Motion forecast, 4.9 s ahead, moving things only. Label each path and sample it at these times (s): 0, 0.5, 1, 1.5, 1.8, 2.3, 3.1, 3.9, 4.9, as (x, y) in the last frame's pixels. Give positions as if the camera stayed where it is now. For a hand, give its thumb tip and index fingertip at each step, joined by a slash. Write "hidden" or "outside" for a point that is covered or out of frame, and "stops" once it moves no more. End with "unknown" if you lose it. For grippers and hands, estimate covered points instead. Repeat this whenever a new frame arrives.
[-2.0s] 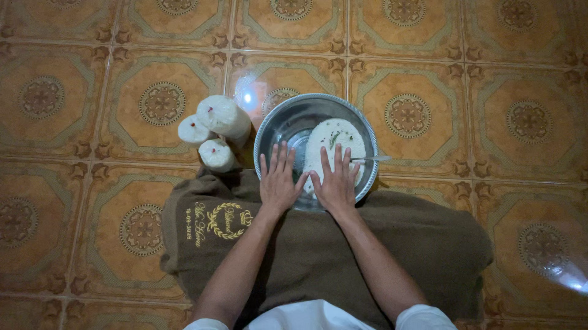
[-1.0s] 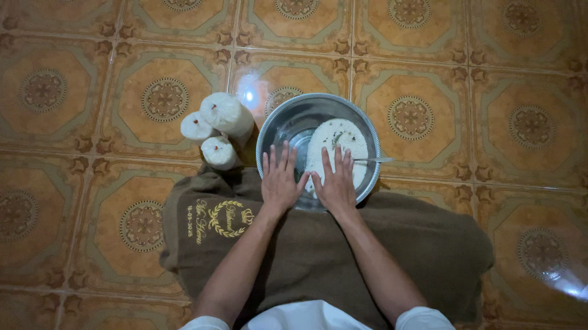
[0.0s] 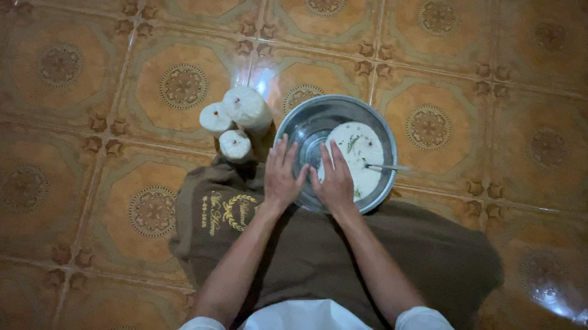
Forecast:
large plastic bag of white food: (246, 109) (246, 109) (244, 108) (244, 92) (275, 101) (309, 143) stops
left hand: (308, 166)/(294, 141) (242, 124)/(221, 87) (241, 129)/(229, 96) (237, 117)/(222, 77) (265, 128)/(251, 83) (300, 162)/(292, 128) (304, 158)/(302, 146) (302, 151)/(300, 145) (306, 153)/(303, 147)
right hand: (311, 168)/(323, 143) (257, 130)/(272, 92) (250, 133)/(262, 92) (259, 117)/(266, 76) (274, 126)/(299, 82) (305, 163)/(326, 128) (315, 158)/(322, 140) (307, 160)/(310, 150) (312, 159)/(312, 153)

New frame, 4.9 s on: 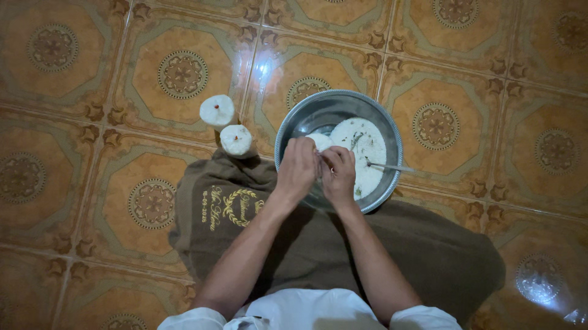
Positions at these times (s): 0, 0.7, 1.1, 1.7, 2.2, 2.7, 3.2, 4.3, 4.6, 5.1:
large plastic bag of white food: (319, 147) (315, 147) (315, 146) (311, 144) (312, 142) (311, 141) (311, 135) (315, 141) (314, 140) (311, 135)
left hand: (316, 153)/(313, 147) (305, 143)/(298, 141) (306, 143)/(300, 142) (313, 156)/(309, 145) (305, 145)/(304, 142) (308, 146)/(303, 143) (302, 141)/(293, 133) (307, 132)/(303, 129) stops
right hand: (321, 159)/(322, 152) (318, 154)/(320, 151) (320, 153)/(320, 153) (321, 151)/(322, 136) (319, 149)/(319, 147) (315, 145)/(316, 142) (300, 152)/(305, 149) (321, 148)/(321, 144) (321, 143)/(318, 137) (312, 142)/(314, 140)

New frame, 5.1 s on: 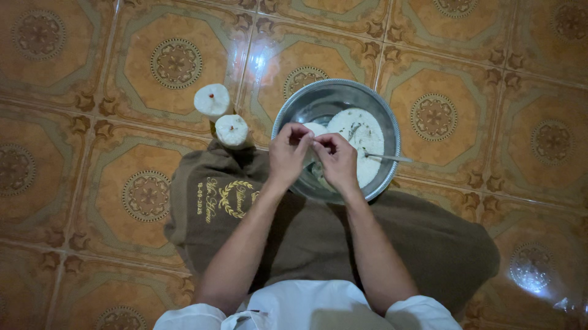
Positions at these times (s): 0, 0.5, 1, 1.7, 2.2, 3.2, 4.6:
left hand: (309, 134)/(307, 131) (309, 145)/(311, 136) (305, 140)/(301, 138) (301, 124)/(299, 130) (315, 129)/(313, 134) (305, 138)/(308, 131) (310, 142)/(307, 133)
right hand: (314, 143)/(317, 140) (314, 151)/(316, 146) (315, 143)/(316, 130) (322, 140)/(319, 140) (317, 142)/(315, 139) (314, 159)/(310, 152) (326, 135)/(319, 139)

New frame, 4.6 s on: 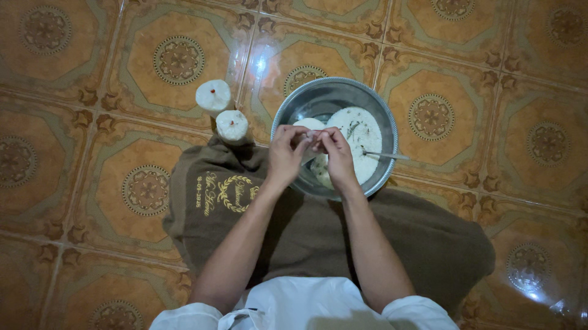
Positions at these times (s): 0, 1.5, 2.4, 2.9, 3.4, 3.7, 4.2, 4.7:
red rubber band: (311, 135) (309, 139) (305, 138) (307, 132) (320, 132) (329, 136) (374, 146) (453, 166)
left hand: (309, 140)/(306, 131) (304, 143)/(302, 133) (298, 139)/(300, 135) (304, 132)/(301, 124) (318, 137)/(314, 125) (329, 139)/(327, 122) (355, 140)/(358, 142) (397, 132)/(398, 133)
right hand: (325, 133)/(318, 138) (317, 142)/(318, 134) (314, 146)/(312, 134) (315, 143)/(326, 124) (319, 147)/(324, 131) (350, 140)/(346, 140) (395, 148)/(398, 144) (455, 168)/(454, 161)

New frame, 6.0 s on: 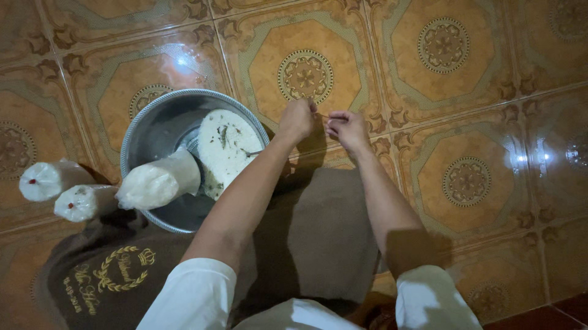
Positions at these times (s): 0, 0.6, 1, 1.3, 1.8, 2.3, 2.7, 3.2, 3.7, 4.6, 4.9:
large plastic bag of white food: (161, 182) (161, 182) (161, 182) (161, 182) (185, 177) (177, 178) (192, 175) (197, 170) (194, 169) (197, 165) (201, 166)
red rubber band: (322, 116) (305, 137) stops
left hand: (316, 116)/(312, 111) (246, 151)/(234, 127) (207, 198)/(195, 181) (176, 203)/(164, 196) (177, 176)/(180, 174) (161, 179)/(163, 179) (164, 174)/(167, 174) (168, 178)/(167, 176) (174, 172)/(173, 167) (190, 188)/(191, 182) (193, 189)/(191, 183)
right hand: (330, 122)/(330, 116) (262, 150)/(265, 125) (252, 160)/(260, 139) (206, 180)/(210, 167) (178, 184)/(185, 179) (181, 183)/(192, 170) (205, 163)/(207, 165) (222, 158)/(220, 158) (208, 180)/(194, 181) (217, 177)/(220, 168) (228, 173)/(228, 166)

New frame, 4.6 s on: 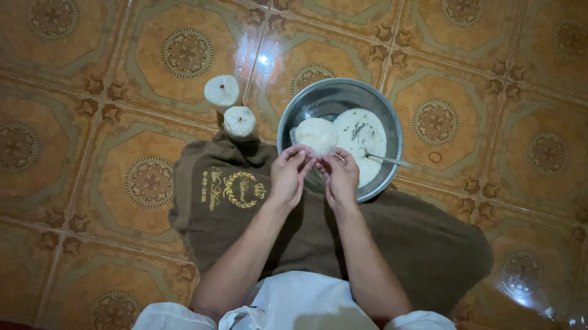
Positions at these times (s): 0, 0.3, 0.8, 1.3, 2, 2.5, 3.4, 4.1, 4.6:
large plastic bag of white food: (315, 138) (314, 140) (315, 144) (317, 151) (319, 149) (319, 147) (315, 148) (316, 149) (315, 144)
left hand: (301, 154)/(303, 149) (300, 156)/(298, 150) (297, 148)/(296, 150) (306, 143)/(303, 140) (309, 114)/(301, 119) (312, 125)/(313, 118) (306, 171)/(296, 147) (311, 167)/(294, 143) (314, 167)/(300, 139)
right hand: (327, 156)/(332, 150) (334, 158)/(337, 152) (339, 152)/(342, 144) (333, 146)/(333, 142) (345, 130)/(346, 131) (335, 139)/(340, 131) (325, 174)/(328, 164) (325, 168)/(337, 144) (350, 160)/(356, 146)

